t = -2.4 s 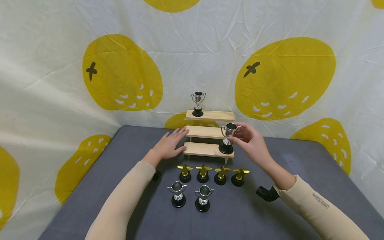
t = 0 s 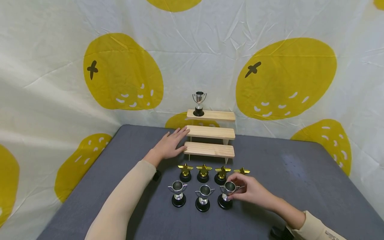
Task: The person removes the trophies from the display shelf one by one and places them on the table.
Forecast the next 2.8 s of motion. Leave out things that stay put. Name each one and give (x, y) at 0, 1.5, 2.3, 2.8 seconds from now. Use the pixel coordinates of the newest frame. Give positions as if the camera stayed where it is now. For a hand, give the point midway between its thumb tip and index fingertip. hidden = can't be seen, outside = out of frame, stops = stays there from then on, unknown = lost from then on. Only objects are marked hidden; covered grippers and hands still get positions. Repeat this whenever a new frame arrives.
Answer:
right hand: (231, 192) (242, 184) (240, 149) unknown

